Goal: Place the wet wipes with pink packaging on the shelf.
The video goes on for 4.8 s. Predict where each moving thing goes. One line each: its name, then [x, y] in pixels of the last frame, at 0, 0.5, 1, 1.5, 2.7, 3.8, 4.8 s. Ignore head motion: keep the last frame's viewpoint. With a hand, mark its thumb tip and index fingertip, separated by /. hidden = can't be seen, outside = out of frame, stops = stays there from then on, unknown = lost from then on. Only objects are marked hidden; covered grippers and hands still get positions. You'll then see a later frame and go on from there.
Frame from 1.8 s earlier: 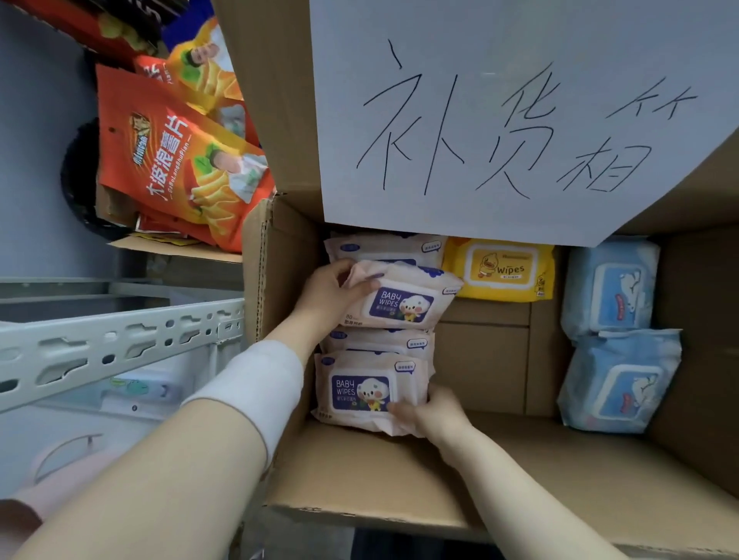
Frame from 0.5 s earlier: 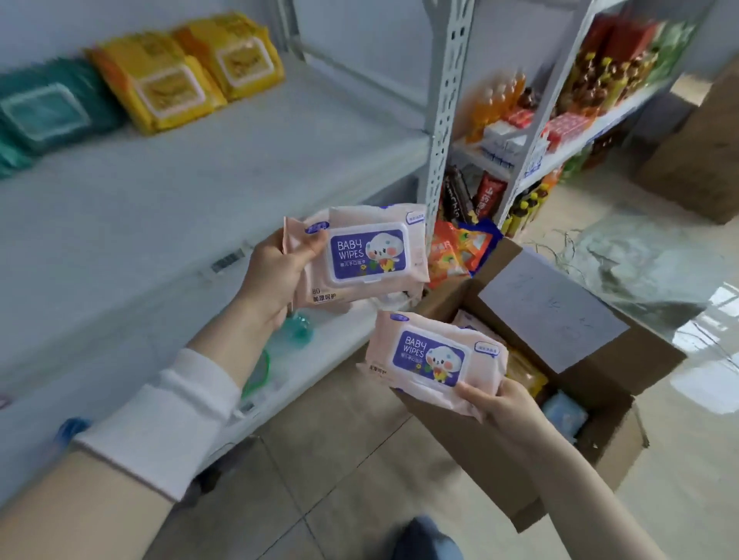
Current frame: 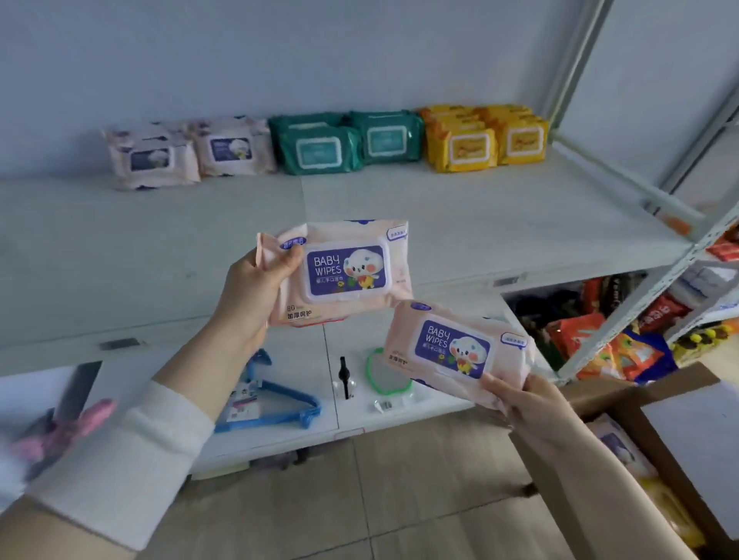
pink baby wipes pack: [337, 271] [164, 233] [133, 203] [144, 195] hidden hidden hidden
pink baby wipes pack: [458, 352] [310, 253] [258, 189] [252, 179] [241, 159] stops
pink baby wipes pack: [621, 445] [621, 445] [621, 445] [621, 445] [621, 445] [621, 445] [599, 435]
left hand: [300, 245]/[304, 247] [95, 206]/[106, 207] [78, 174]/[90, 182] [87, 161]/[94, 169] [454, 216]/[454, 194] [620, 419]/[612, 404] [601, 420]/[587, 405]
right hand: [482, 379]/[475, 366] [282, 250]/[302, 255] [225, 176]/[240, 175] [230, 164]/[243, 164] [511, 235]/[526, 222] [635, 470]/[637, 477] [575, 448]/[569, 454]

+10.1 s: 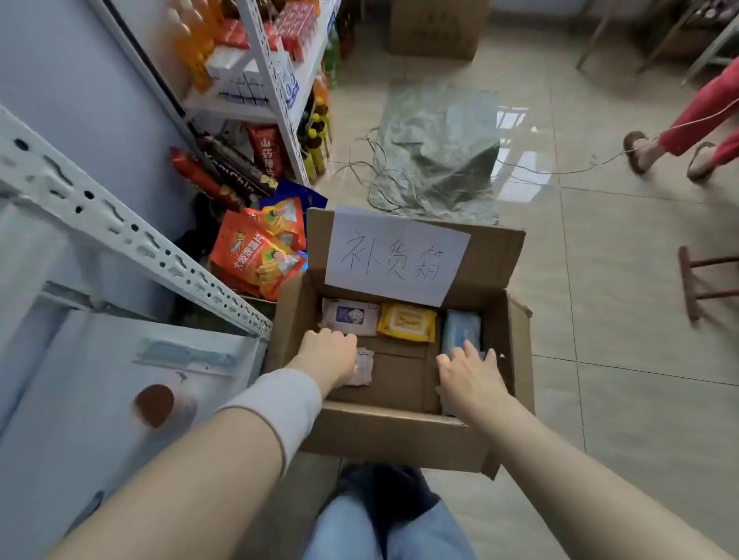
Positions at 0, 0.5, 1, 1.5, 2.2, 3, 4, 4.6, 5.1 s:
pink baby wipes pack: [350, 315] [350, 315] [356, 325] [349, 316] [344, 332] outside hidden hidden hidden
pink baby wipes pack: [359, 366] [359, 366] [345, 361] [358, 338] [395, 369] outside hidden hidden hidden
left hand: [355, 357]/[350, 338] [350, 321]/[331, 312] [346, 309]/[338, 315] [345, 301]/[342, 299] [337, 324]/[329, 321] outside unknown
right hand: [445, 379]/[444, 358] [372, 372]/[384, 370] [355, 364]/[357, 361] [369, 336]/[370, 332] [404, 369]/[404, 360] outside unknown

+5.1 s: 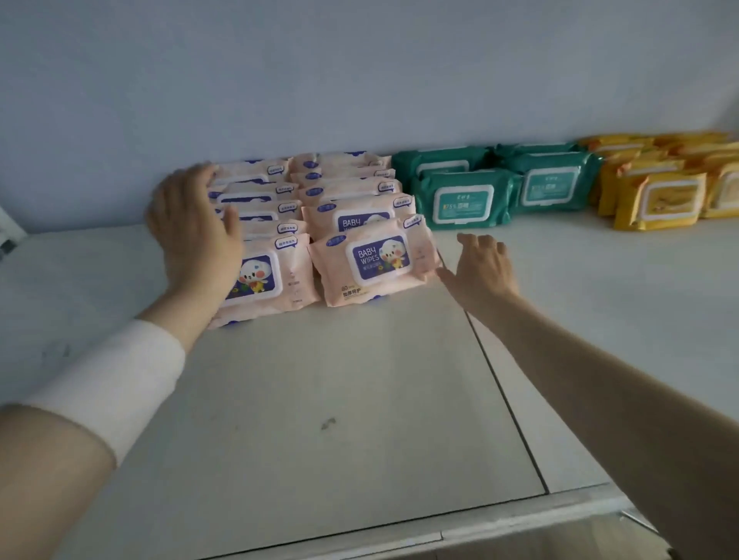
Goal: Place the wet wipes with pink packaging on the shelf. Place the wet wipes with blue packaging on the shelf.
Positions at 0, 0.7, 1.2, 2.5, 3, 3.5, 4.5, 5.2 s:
left hand: [221, 203]/[202, 165] outside outside outside outside outside outside outside
right hand: [438, 263]/[462, 229] outside outside outside outside outside outside outside

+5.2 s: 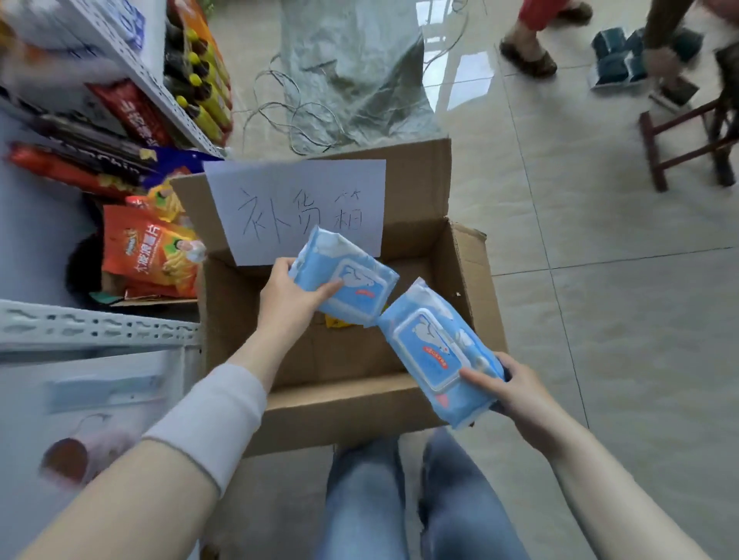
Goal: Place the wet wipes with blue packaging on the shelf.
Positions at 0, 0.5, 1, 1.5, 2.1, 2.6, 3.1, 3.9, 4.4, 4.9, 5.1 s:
blue polar bear wipes pack: [344, 277] outside hidden hidden hidden hidden hidden hidden hidden hidden hidden
blue polar bear wipes pack: [441, 352] outside hidden hidden hidden hidden hidden hidden hidden hidden hidden
left hand: [341, 278]/[309, 266] outside unknown
right hand: [451, 368]/[462, 359] outside/[466, 494] unknown

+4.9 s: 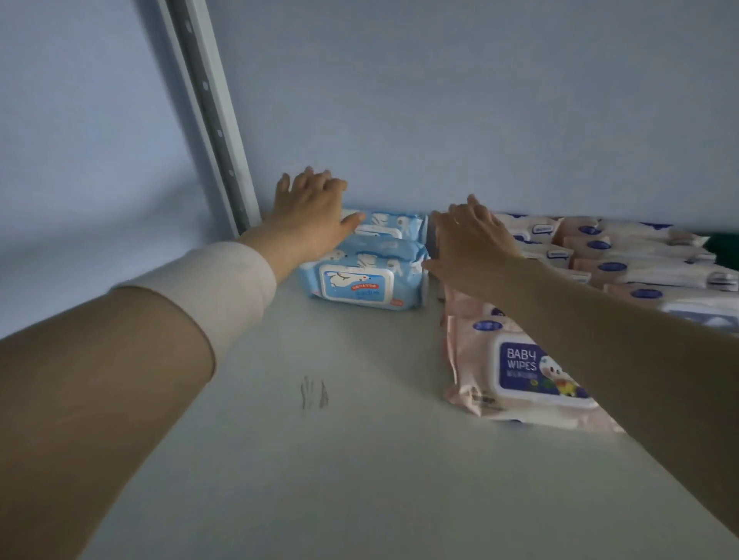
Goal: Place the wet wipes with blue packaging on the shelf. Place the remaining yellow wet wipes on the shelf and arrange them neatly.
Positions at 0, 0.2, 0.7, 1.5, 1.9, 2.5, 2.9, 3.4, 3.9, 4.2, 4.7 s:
left hand: [360, 209]/[340, 172] [404, 267]/[380, 222] outside/[730, 369] unknown
right hand: [419, 255]/[434, 213] [504, 285]/[512, 237] outside unknown

